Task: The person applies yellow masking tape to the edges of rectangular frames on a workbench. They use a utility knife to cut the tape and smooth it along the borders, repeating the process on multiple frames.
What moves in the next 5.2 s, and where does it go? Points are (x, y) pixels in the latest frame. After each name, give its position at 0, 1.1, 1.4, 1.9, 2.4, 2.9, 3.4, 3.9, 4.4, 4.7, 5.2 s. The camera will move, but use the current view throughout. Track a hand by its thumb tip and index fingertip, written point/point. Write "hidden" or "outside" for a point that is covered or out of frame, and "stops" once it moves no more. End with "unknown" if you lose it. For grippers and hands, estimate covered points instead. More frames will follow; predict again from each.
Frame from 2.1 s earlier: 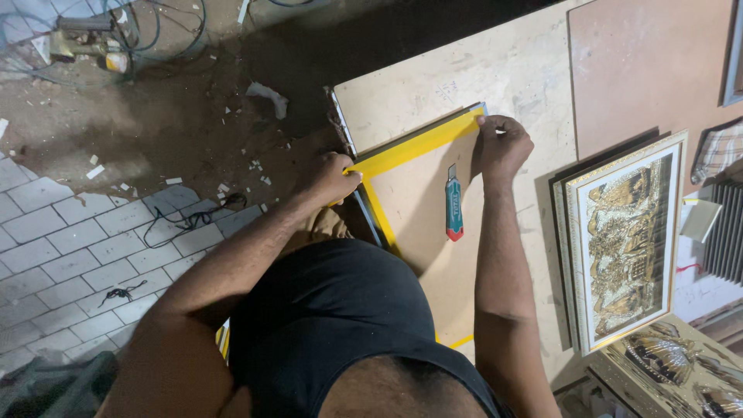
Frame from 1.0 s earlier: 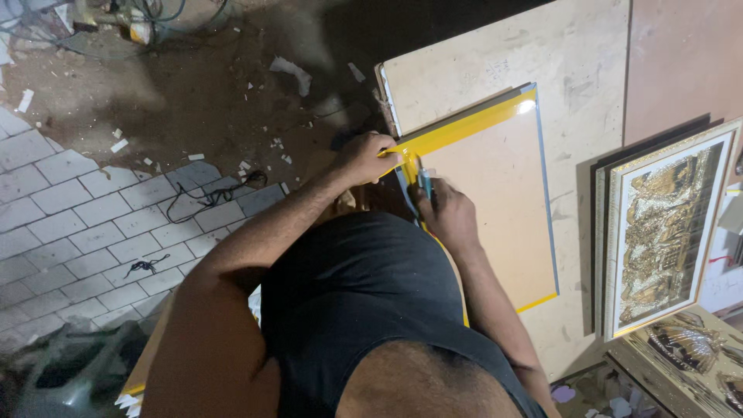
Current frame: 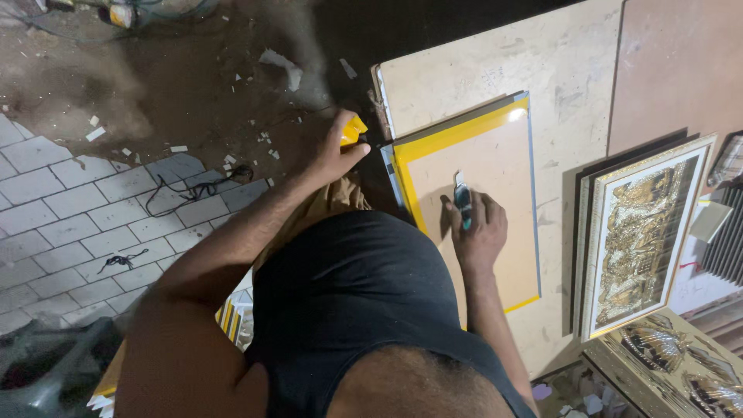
rectangular picture frame with grey border and tan backing: (474, 215) (474, 223) (477, 224) (480, 234) stops
roll of yellow tape: (351, 131) (378, 139) (379, 137) (401, 144) (503, 233) (546, 163) (537, 159) (529, 154) (532, 162) (573, 86) (512, 70)
left hand: (370, 145)/(359, 115) (405, 154)/(392, 131) (404, 155)/(394, 130) (420, 157)/(412, 129) (514, 252)/(527, 232) (538, 183)/(541, 168) (532, 175)/(535, 163) (526, 169)/(528, 158) (532, 176)/(535, 167) (571, 106)/(558, 100) (507, 91)/(508, 86)
right hand: (452, 204)/(467, 191) (513, 108)/(509, 103) (409, 169)/(433, 141) (429, 173)/(445, 148) (512, 244)/(516, 248) (528, 308)/(525, 312) (537, 300)/(535, 305) (526, 249)/(556, 255) (519, 269)/(548, 295) stops

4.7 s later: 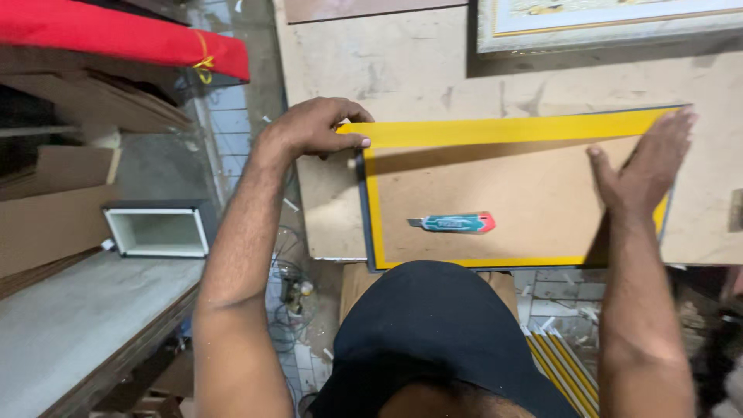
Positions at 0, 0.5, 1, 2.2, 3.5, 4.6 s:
teal and red utility knife: (455, 223) (455, 223) (455, 223) (367, 185) (447, 220) (362, 171)
left hand: (355, 144)/(358, 131) (353, 153)/(355, 136) (356, 151)/(359, 136) (358, 150)/(356, 138) (343, 135)/(344, 136) (354, 141)/(349, 134)
right hand: (592, 154)/(671, 116) (591, 150)/(671, 117) (471, 152)/(540, 122) (358, 188)/(374, 183) (436, 230)/(458, 229) (358, 185)/(368, 157)

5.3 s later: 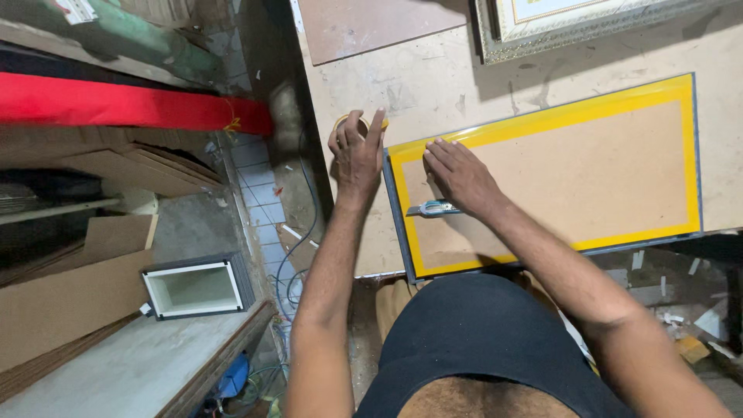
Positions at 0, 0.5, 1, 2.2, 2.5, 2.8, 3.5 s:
rectangular picture frame with grey border and tan backing: (546, 180) (546, 184) (538, 184) (550, 177) (550, 177) (576, 179) (594, 190)
teal and red utility knife: (439, 208) (439, 208) (439, 208) (557, 190) outside outside outside
left hand: (380, 138)/(380, 114) (427, 157)/(425, 147) (415, 149)/(410, 149) (463, 194)/(436, 166) (619, 184)/(578, 148) (687, 225)/(661, 166) (657, 252)/(669, 221)
right hand: (435, 177)/(428, 153) (508, 153)/(501, 133) (657, 91)/(662, 87) outside outside outside outside

